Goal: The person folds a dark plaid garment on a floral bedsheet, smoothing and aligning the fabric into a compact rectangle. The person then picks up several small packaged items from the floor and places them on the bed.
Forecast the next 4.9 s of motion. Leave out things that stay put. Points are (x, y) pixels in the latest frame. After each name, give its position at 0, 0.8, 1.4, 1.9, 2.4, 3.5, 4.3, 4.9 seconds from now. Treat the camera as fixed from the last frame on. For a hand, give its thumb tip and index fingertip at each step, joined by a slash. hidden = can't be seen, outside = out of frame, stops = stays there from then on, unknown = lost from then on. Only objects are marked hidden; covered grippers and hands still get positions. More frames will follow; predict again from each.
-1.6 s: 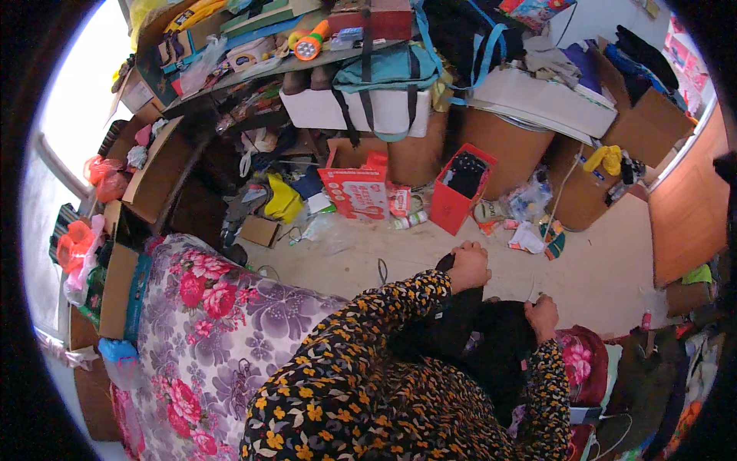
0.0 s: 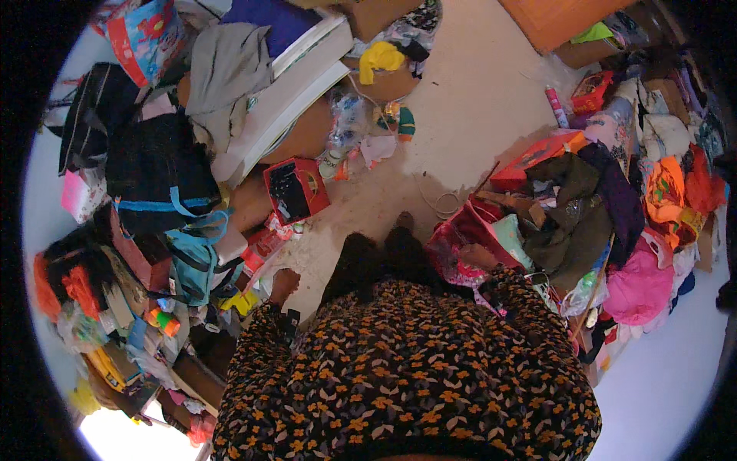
dark purple plaid vest: (620, 205) (620, 205) (620, 205) (620, 205) (618, 208) (661, 176) (686, 194) (696, 216)
left hand: (300, 281)/(299, 286) (337, 137)/(332, 137) (396, 74)/(390, 74) (459, 39)/(454, 37) (516, 1)/outside (658, 181)/(652, 174) (710, 172)/(709, 178) (704, 183)/(706, 191)
right hand: (458, 260)/(457, 258) (477, 260)/(476, 262) (512, 209)/(507, 210) (584, 207)/(582, 199) (591, 204)/(587, 205) (670, 147)/(668, 148) (660, 217)/(659, 214) (693, 229)/(693, 240)

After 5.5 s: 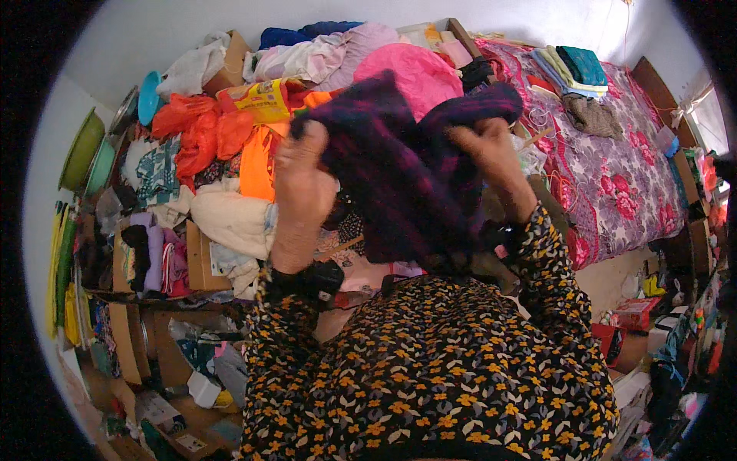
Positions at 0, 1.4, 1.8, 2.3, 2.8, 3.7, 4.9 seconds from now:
dark purple plaid vest: (403, 173) (294, 148) (316, 144) (382, 123) (583, 84) (564, 76) (584, 67)
left hand: (310, 126)/(328, 108) (194, 144)/(191, 129) (232, 126)/(230, 110) (340, 30)/(341, 12) (475, 2)/outside (531, 6)/(537, 12) (537, 17)/(537, 20)
right hand: (452, 133)/(448, 134) (409, 197)/(406, 175) (409, 228)/(404, 214) (466, 264)/(462, 253) (644, 234)/(648, 228) (594, 250)/(599, 247) (572, 85)/(574, 84)

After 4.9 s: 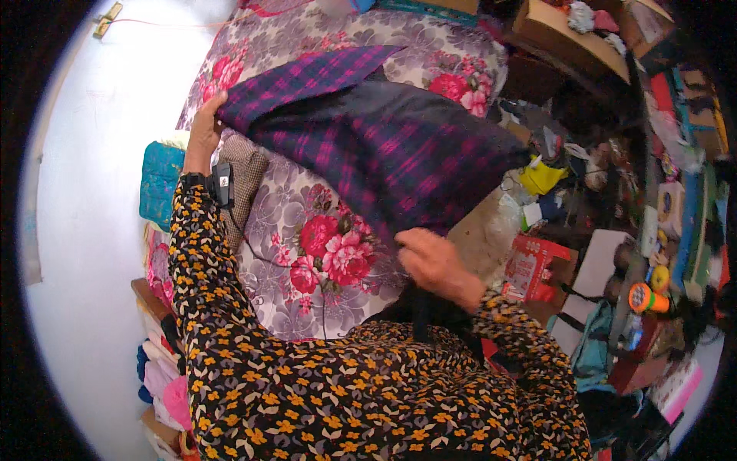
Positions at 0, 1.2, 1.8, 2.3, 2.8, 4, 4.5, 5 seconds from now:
dark purple plaid vest: (374, 144) (323, 174) (313, 183) (327, 176) (346, 213) (297, 189) (318, 186) (311, 190)
left hand: (221, 96)/(226, 93) (267, 223)/(253, 231) (251, 236)/(244, 233) (341, 185)/(340, 172) (400, 199)/(401, 168) (284, 247)/(286, 237) (274, 257)/(284, 246) (267, 271)/(263, 265)
right hand: (407, 264)/(407, 255) (442, 188)/(444, 180) (446, 187)/(462, 175) (460, 203)/(474, 206) (507, 334)/(530, 293) (387, 140)/(408, 121) (457, 193)/(467, 191) (463, 198)/(468, 198)

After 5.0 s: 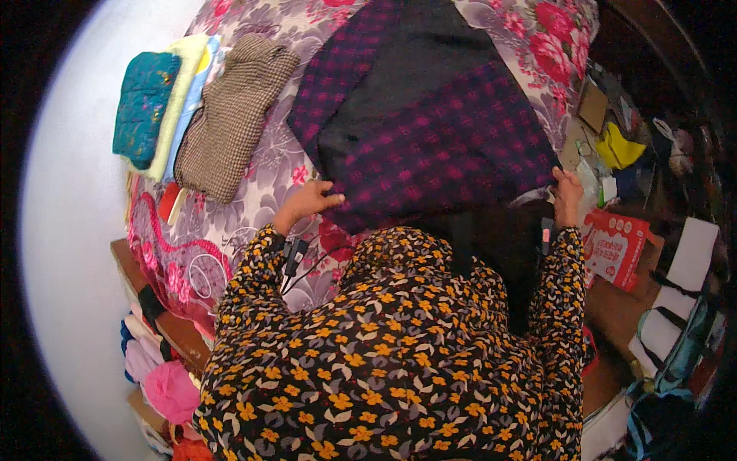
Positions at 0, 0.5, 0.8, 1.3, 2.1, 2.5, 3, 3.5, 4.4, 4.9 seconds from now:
dark purple plaid vest: (417, 121) (417, 117) (414, 118) (415, 118) (425, 109) (430, 104) (433, 123) (429, 125) (410, 126) (403, 130)
left hand: (343, 203)/(331, 197) (331, 226)/(320, 217) (319, 221)/(314, 224) (316, 227)/(308, 237) (355, 90)/(345, 85) (382, 48)/(374, 44) (406, 130)/(411, 123) (391, 141)/(396, 132) (257, 129)/(250, 134) (265, 157)/(272, 168)

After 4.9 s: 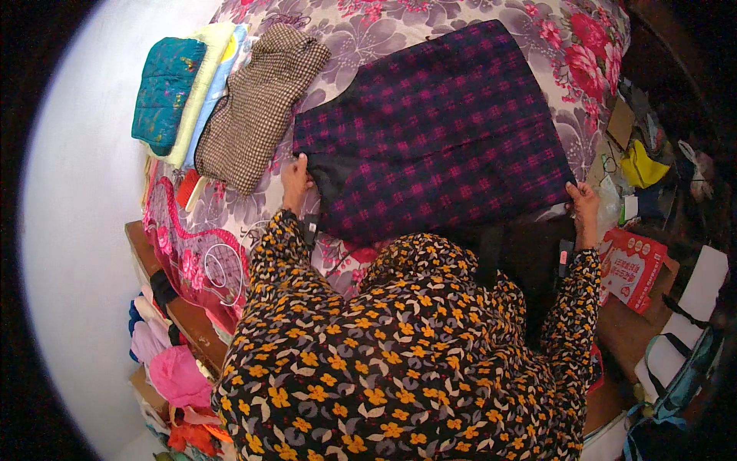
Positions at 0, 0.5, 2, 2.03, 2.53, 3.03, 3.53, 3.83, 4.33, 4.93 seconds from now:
dark purple plaid vest: (435, 141) (434, 140) (439, 137) (439, 136) (444, 137) (451, 130) (457, 134) (450, 129) (432, 134) (432, 130)
left hand: (302, 154)/(307, 164) (320, 187)/(316, 199) (360, 94)/(348, 98) (360, 93)/(349, 97) (390, 105)/(378, 87) (485, 96)/(475, 68) (494, 98)/(486, 70) (505, 120)/(501, 92) (319, 173)/(304, 172) (323, 208)/(319, 208)
right hand: (569, 183)/(570, 187) (567, 181)/(568, 184) (564, 190)/(567, 195) (563, 190)/(567, 195) (561, 191)/(565, 194) (556, 188)/(561, 192) (552, 187)/(555, 189) (549, 182)/(552, 186) (554, 176)/(558, 182) (563, 171)/(566, 178)

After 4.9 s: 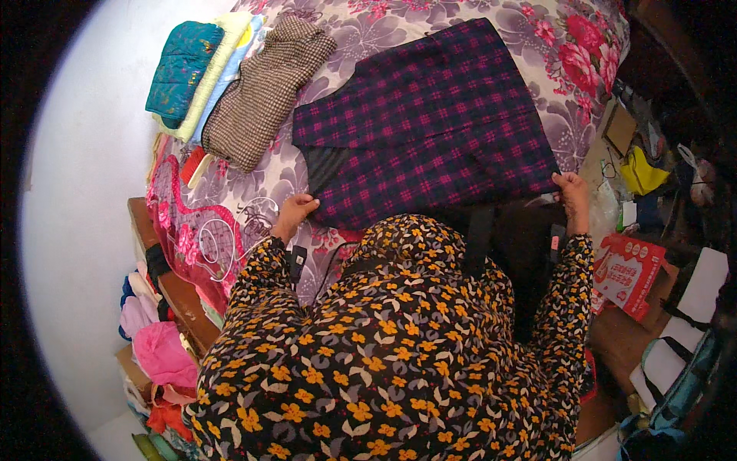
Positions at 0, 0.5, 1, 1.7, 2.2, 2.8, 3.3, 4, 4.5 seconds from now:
left hand: (318, 203)/(314, 203) (313, 205)/(311, 208) (280, 171)/(289, 166) (324, 215)/(330, 215) (333, 231)/(330, 243) (323, 223)/(321, 228) (325, 220)/(317, 226) (316, 220)/(318, 226) (308, 228)/(299, 221)
right hand: (555, 172)/(558, 180) (556, 172)/(559, 176) (563, 164)/(558, 162) stops

